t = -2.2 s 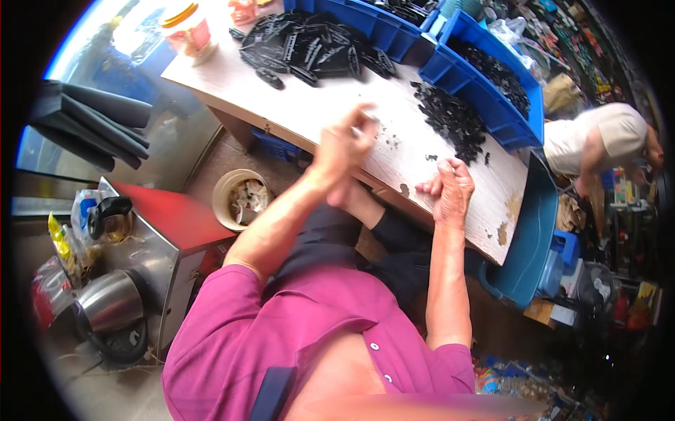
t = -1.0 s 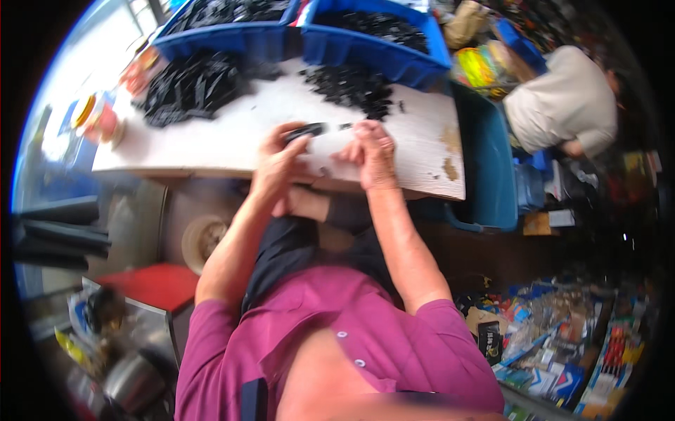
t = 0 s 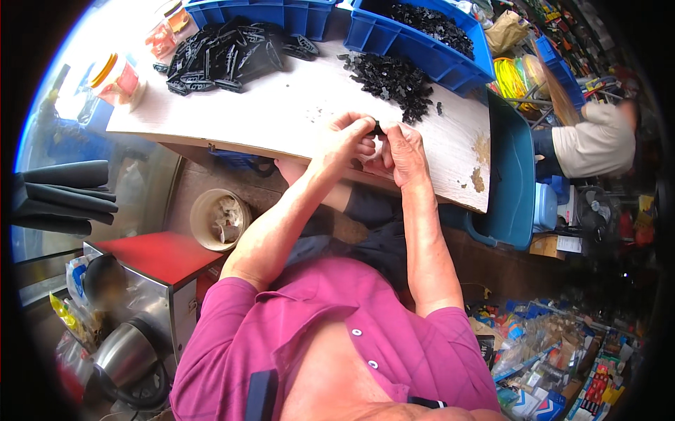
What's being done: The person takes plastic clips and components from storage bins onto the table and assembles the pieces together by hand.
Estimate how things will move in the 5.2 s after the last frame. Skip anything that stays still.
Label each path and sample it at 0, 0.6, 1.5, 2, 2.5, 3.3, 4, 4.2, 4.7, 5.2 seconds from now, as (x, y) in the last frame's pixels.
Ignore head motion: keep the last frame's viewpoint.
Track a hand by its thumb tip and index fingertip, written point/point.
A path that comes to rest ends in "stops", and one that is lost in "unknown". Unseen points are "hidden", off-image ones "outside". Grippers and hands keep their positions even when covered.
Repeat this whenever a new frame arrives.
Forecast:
black oblong plastic housing: (376, 129) (411, 128) hidden hidden hidden hidden hidden hidden hidden hidden
black oblong plastic housing: (297, 52) (297, 52) (297, 52) (297, 52) (310, 69) (333, 103) (381, 124) (380, 124) (383, 126) (471, 135)
small black plastic clip: hidden hidden hidden (374, 111) (379, 113) (382, 108) (386, 120) hidden hidden hidden
left hand: (368, 120)/(370, 122) (340, 55)/(334, 52) (348, 86)/(346, 80) (366, 121)/(369, 111) (314, 75)/(315, 65) (334, 109)/(328, 98) (378, 120)/(378, 118) (378, 115)/(377, 118) (377, 116)/(378, 121) (332, 83)/(333, 82)
right hand: (382, 124)/(379, 132) (431, 129)/(419, 144) (410, 114)/(410, 116) (382, 111)/(382, 111) (394, 112)/(391, 115) (397, 110)/(393, 111) (393, 120)/(392, 120) (392, 119)/(391, 117) (391, 118)/(385, 129) (482, 140)/(467, 145)

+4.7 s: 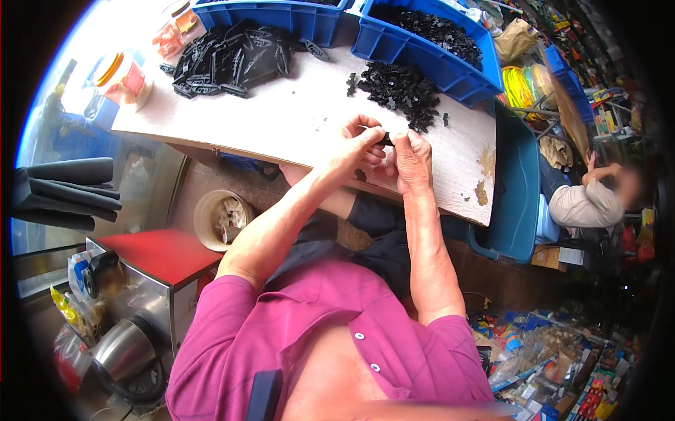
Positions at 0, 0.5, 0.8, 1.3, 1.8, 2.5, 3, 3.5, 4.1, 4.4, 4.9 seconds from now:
black oblong plastic housing: (386, 139) (472, 147) (502, 165) hidden hidden hidden hidden hidden hidden hidden hidden
black oblong plastic housing: (314, 51) (314, 51) (314, 51) (314, 51) (314, 51) (333, 78) (319, 78) (351, 114) (390, 137) (401, 146) (392, 141)
small black plastic clip: hidden hidden (371, 108) (396, 136) (394, 140) (398, 137) (399, 138) (406, 132) (401, 134) hidden hidden
left hand: (381, 128)/(382, 132) (338, 91)/(338, 90) (366, 110)/(366, 112) (391, 134)/(391, 136) (383, 127)/(384, 124) (325, 88)/(333, 66) (314, 84)/(311, 73) (355, 121)/(351, 108) (401, 145)/(402, 138) (402, 150)/(399, 141) (387, 128)/(390, 132)
right hand: (395, 129)/(389, 140) (486, 152)/(471, 157) (453, 142)/(449, 140) (404, 134)/(401, 133) (405, 139)/(404, 138) (410, 138)/(408, 137) (411, 138)/(409, 138) (419, 133)/(416, 133) (410, 138)/(411, 137) (409, 139)/(410, 137) (404, 135)/(403, 137)

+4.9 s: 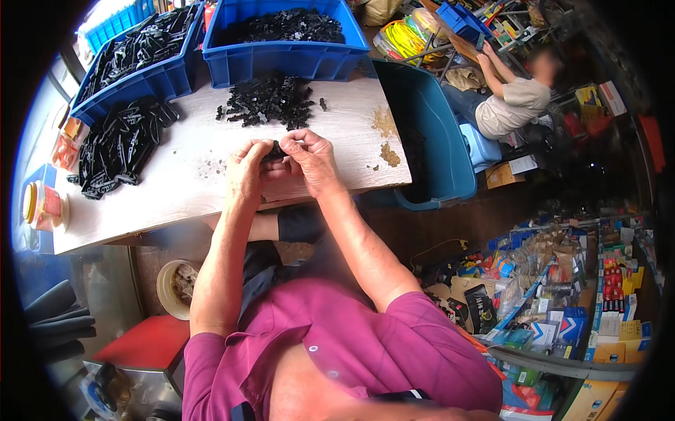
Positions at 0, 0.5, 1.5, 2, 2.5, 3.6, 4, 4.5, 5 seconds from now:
black oblong plastic housing: (274, 153) (274, 153) (281, 149) (395, 116) hidden hidden hidden hidden hidden
black oblong plastic housing: (129, 179) (129, 179) (129, 179) (129, 179) (129, 179) (140, 190) (138, 191) (219, 170) (246, 164)
small black plastic clip: hidden hidden hidden hidden (249, 133) (269, 146) (269, 148) (253, 150) (257, 154)
left hand: (267, 142)/(272, 144) (269, 142)/(273, 144) (257, 135)/(257, 132) (226, 114)/(224, 111) (243, 137)/(247, 138) (145, 187)/(138, 182) (141, 193)/(131, 191) (224, 175)/(218, 163) (257, 166)/(256, 153)
right hand: (284, 141)/(285, 143) (281, 142)/(283, 142) (294, 136)/(297, 148) (406, 116)/(395, 124) (287, 132)/(288, 129) (277, 140)/(278, 141) (276, 141)/(278, 142) (263, 143)/(264, 144) (265, 150)/(267, 147)

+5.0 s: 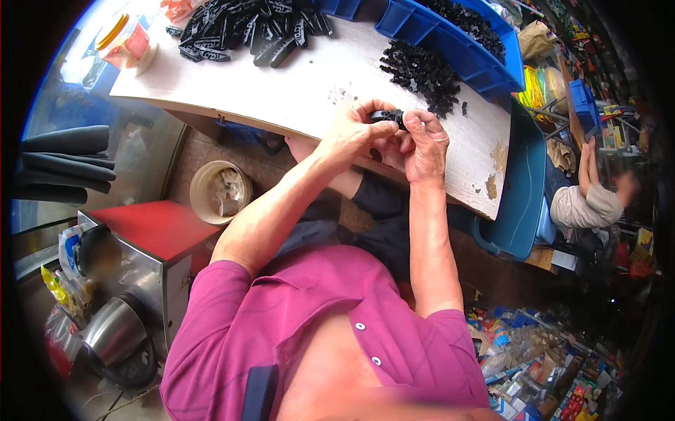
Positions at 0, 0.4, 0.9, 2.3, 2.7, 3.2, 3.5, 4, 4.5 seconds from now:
black oblong plastic housing: (283, 52) (283, 52) (283, 52) (283, 52) (283, 52) (296, 52) (301, 60) (335, 88) (357, 95)
small black plastic clip: hidden hidden hidden (401, 101) (402, 116) (398, 117) (396, 115) (401, 112) (407, 113)
left hand: (396, 125)/(396, 113) (394, 128)/(395, 116) (391, 110)/(392, 115) (394, 97)/(395, 99) (396, 110)/(396, 113) (290, 60)/(285, 55) (294, 55)/(287, 49) (335, 96)/(327, 84) (356, 103)/(355, 86)
right hand: (408, 116)/(410, 114) (409, 116)/(410, 116) (406, 113)/(407, 118) (429, 115)/(426, 115) (409, 116)/(408, 113) (412, 115)/(412, 118) (410, 114)/(411, 118) (416, 114)/(412, 116) (421, 116)/(418, 119)

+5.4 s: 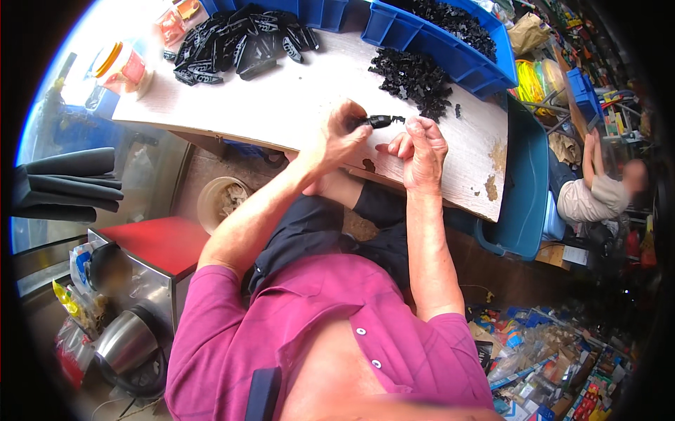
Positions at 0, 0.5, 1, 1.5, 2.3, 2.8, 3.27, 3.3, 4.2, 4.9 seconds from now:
black oblong plastic housing: (374, 122) (382, 125) (390, 124) (404, 125) hidden hidden hidden hidden hidden hidden
black oblong plastic housing: (258, 68) (258, 68) (258, 68) (258, 68) (258, 68) (258, 68) (275, 70) (279, 72) (370, 120) (384, 126)
small black plastic clip: hidden hidden hidden hidden (392, 101) (395, 117) (398, 115) (398, 114) (387, 115) hidden
left hand: (367, 129)/(367, 116) (395, 133)/(394, 120) (384, 116)/(384, 118) (376, 80)/(369, 67) (384, 99)/(382, 102) (374, 99)/(374, 101) (271, 67)/(264, 68) (275, 70)/(267, 69) (380, 129)/(378, 115) (380, 115)/(378, 118)
right hand: (411, 122)/(408, 122) (407, 124)/(408, 123) (400, 118)/(393, 128) (424, 122)/(413, 136) (434, 119)/(430, 119) (406, 117)/(405, 116) (412, 116)/(410, 119) (412, 117)/(410, 119) (398, 114)/(399, 113) (391, 119)/(391, 117)

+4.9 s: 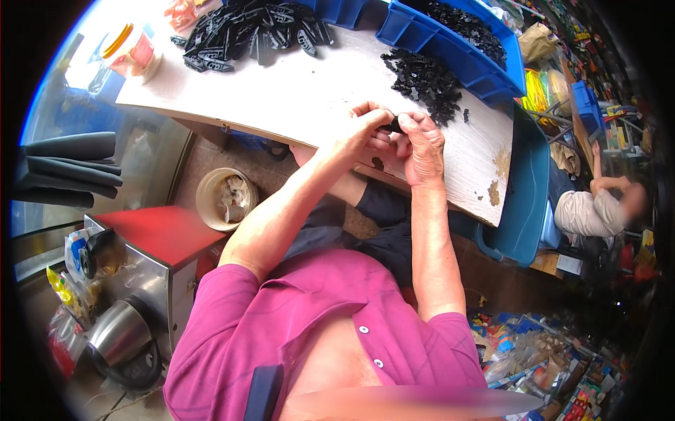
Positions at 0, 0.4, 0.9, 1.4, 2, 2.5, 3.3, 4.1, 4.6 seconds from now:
black oblong plastic housing: (394, 125) (388, 126) (470, 132) hidden hidden hidden hidden hidden hidden
black oblong plastic housing: (307, 43) (307, 43) (307, 43) (307, 43) (307, 43) (307, 43) (307, 43) (334, 79) (366, 101)
small black plastic clip: hidden hidden hidden (403, 93) (417, 119) (414, 129) (417, 123) (417, 123) (425, 119)
left hand: (391, 115)/(389, 117) (385, 118)/(387, 118) (398, 93)/(398, 86) (398, 92)/(397, 90) (412, 119)/(410, 116) (382, 104)/(380, 89) (309, 88)/(311, 75) (327, 73)/(339, 56) (362, 109)/(361, 96)
right hand: (401, 119)/(402, 117) (397, 115)/(393, 129) (483, 138)/(470, 151) (452, 126)/(449, 125) (427, 119)/(421, 117) (424, 126)/(422, 126) (430, 123)/(428, 123) (430, 124)/(428, 124) (439, 121)/(434, 120)

